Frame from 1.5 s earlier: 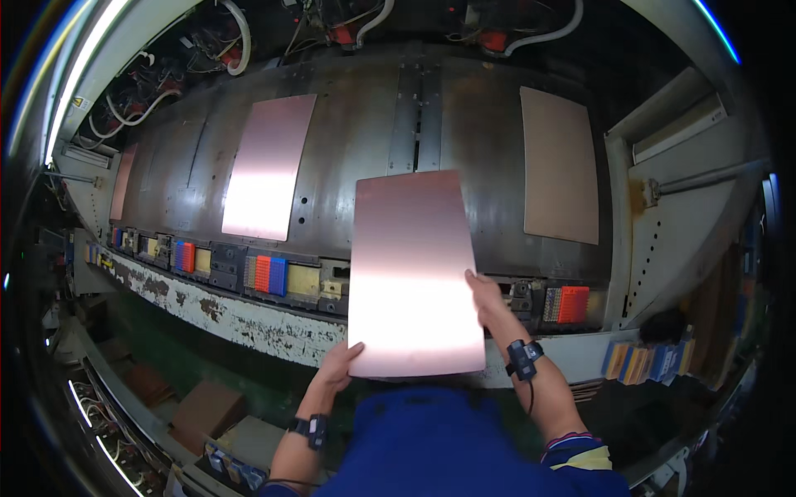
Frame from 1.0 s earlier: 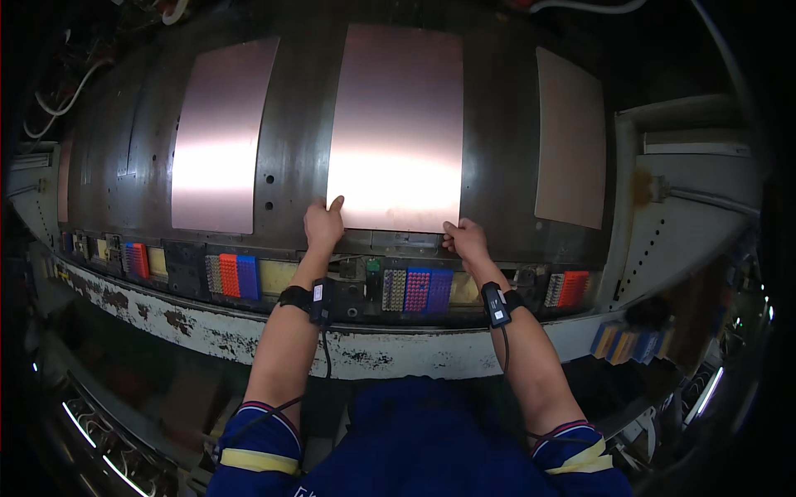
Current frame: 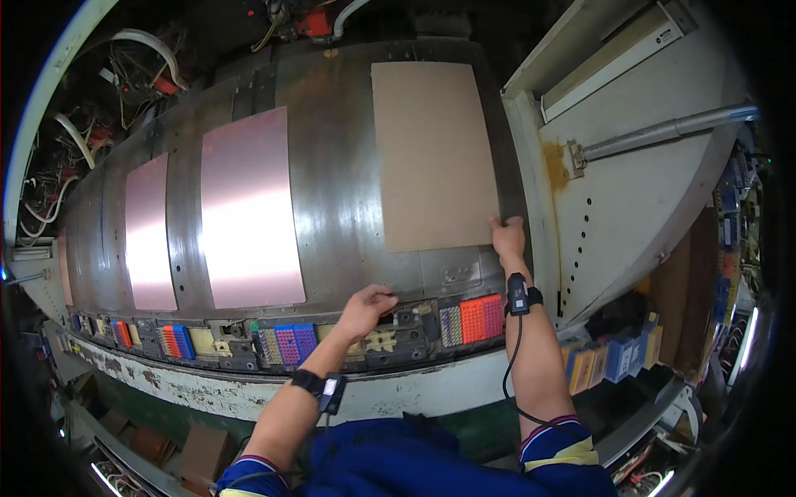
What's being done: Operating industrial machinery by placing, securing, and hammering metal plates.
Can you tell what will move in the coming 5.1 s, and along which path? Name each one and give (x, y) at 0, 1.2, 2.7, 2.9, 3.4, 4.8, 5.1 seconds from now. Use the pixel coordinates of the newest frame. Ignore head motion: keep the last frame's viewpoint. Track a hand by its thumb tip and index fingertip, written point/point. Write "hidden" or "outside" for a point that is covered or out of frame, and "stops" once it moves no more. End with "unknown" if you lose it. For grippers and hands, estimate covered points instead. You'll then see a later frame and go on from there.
copper plate with brown backing: (435, 155) (470, 296) (425, 186) (423, 186) (422, 181) hidden hidden
left hand: (389, 300)/(388, 295) (417, 382)/(420, 366) (393, 276)/(368, 275) (397, 279)/(372, 280) (399, 281)/(372, 283) (213, 442)/(220, 444) (220, 452)/(226, 453)
right hand: (491, 219)/(504, 222) (514, 256)/(511, 262) (475, 264)/(489, 262) (476, 262)/(490, 258) (429, 239)/(439, 240) (198, 422)/(205, 425) (180, 409)/(183, 408)

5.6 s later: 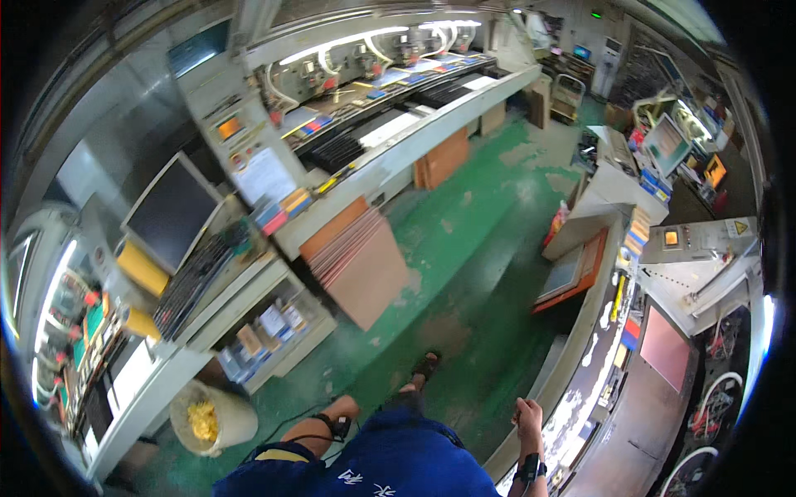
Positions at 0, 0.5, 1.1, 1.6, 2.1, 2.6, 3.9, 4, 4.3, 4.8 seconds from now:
yellow-handled hammer: (618, 299) (618, 299) (609, 287) (621, 287) (656, 323) (655, 319) (652, 316) (652, 315) (669, 341) (687, 355)
left hand: (351, 413)/(353, 410) (466, 284)/(458, 288) (630, 256)/(626, 254) (711, 243)/(714, 244) (710, 256)/(715, 250) (642, 322)/(649, 325) (636, 321)/(650, 321) (637, 322)/(651, 321) (636, 324)/(653, 325) (662, 355)/(677, 355)
right hand: (518, 398)/(515, 404) (569, 358)/(566, 367) (596, 309)/(599, 307) (600, 299)/(599, 308) (636, 333)/(632, 339) (640, 335)/(634, 337) (635, 328)/(635, 332) (635, 329)/(636, 332) (655, 354)/(651, 357) (683, 360)/(680, 364)

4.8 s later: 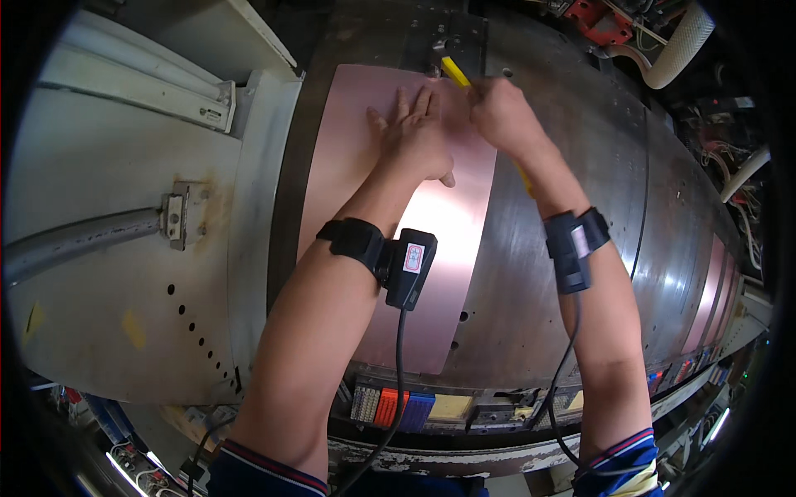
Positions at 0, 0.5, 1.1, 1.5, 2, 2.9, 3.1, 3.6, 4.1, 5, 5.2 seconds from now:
yellow-handled hammer: (483, 109) (492, 93) (526, 199) (553, 447) (587, 488) (686, 389) (695, 367) (692, 367) (689, 363) (723, 257) (725, 256)
right hand: (471, 93)/(473, 95) (481, 87)/(483, 92) (524, 196)/(521, 207) (551, 443)/(550, 439) (586, 487)/(590, 481) (686, 390)/(684, 388) (695, 369)/(695, 363) (694, 368)/(695, 361) (689, 366)/(689, 361) (726, 253)/(723, 249) (727, 254)/(724, 250)

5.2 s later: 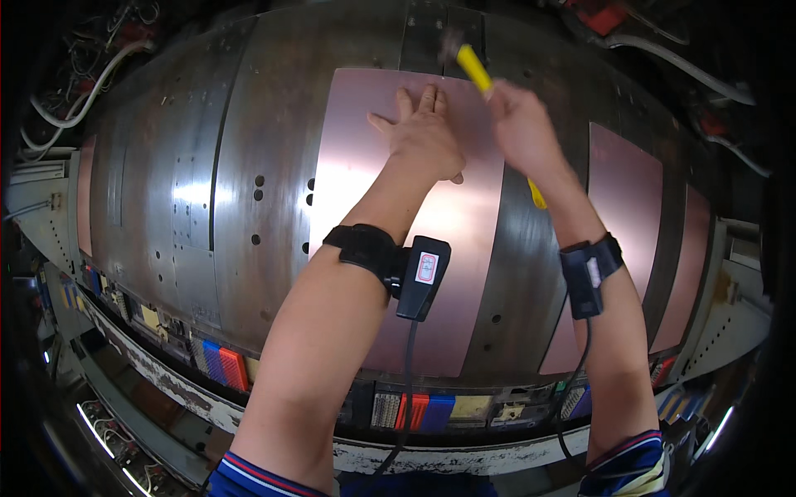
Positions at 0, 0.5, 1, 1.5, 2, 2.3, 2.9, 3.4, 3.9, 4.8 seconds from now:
yellow-handled hammer: (495, 106) (485, 110) (560, 213) (608, 399) (607, 394) (615, 392) (639, 347) (657, 182) (659, 172) (671, 380)
left hand: (446, 173)/(434, 93) (449, 169)/(439, 92) (450, 171)/(450, 95) (566, 351)/(579, 331) (580, 340)/(588, 306) (575, 346)/(585, 309) (579, 350)/(584, 306) (622, 227)/(624, 162) (622, 220)/(624, 156) (616, 434)/(613, 432)
right hand: (487, 91)/(483, 91) (482, 95)/(482, 102) (563, 208)/(547, 204) (604, 405)/(604, 394) (606, 396)/(611, 383) (613, 398)/(616, 386) (639, 351)/(637, 344) (659, 178)/(653, 179) (663, 173)/(655, 170) (676, 375)/(671, 370)

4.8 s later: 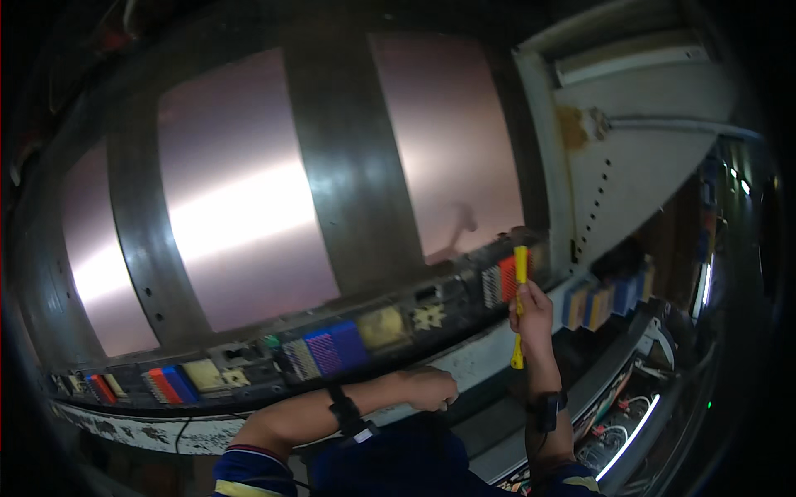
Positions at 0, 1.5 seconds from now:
yellow-handled hammer: (520, 296) (534, 257)
left hand: (449, 392)/(445, 388) (487, 241)/(466, 189)
right hand: (525, 287)/(515, 281) (534, 260)/(530, 249)

